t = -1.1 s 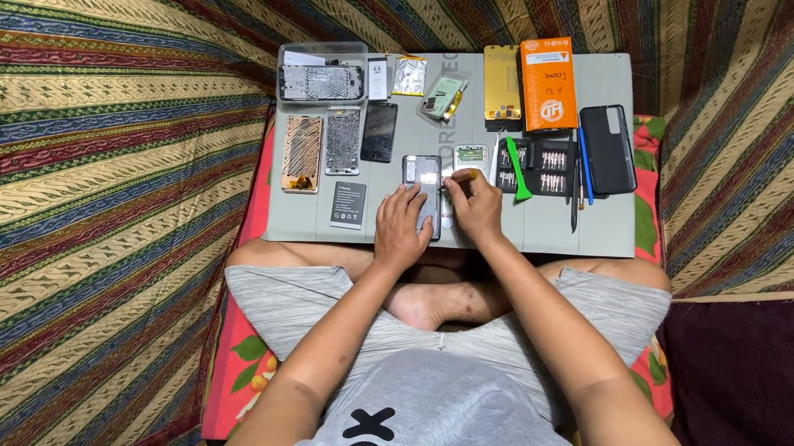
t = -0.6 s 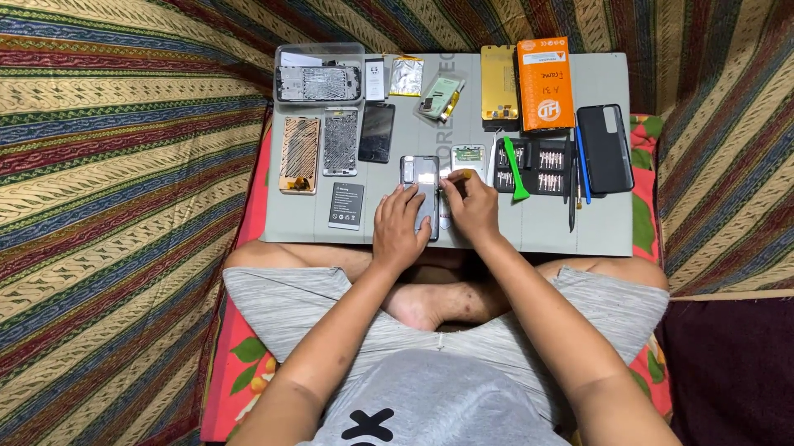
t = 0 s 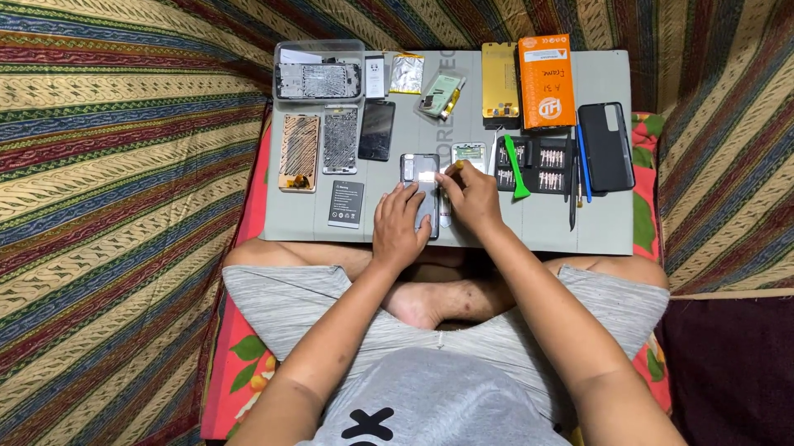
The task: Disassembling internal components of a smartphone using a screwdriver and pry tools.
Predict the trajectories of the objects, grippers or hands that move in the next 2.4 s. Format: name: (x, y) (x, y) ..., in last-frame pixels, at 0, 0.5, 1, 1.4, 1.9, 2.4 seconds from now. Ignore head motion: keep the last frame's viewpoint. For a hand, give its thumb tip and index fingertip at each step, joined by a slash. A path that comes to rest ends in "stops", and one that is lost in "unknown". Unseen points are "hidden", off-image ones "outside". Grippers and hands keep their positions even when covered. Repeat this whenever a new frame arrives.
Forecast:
small yellow-handled screwdriver: (452, 170) (445, 169) (443, 170) (428, 174) stops
right hand: (439, 176)/(448, 177) (436, 179)/(446, 179) (448, 178)/(459, 169) (440, 171)/(440, 163) (448, 166)/(454, 165) (437, 174)/(431, 158)

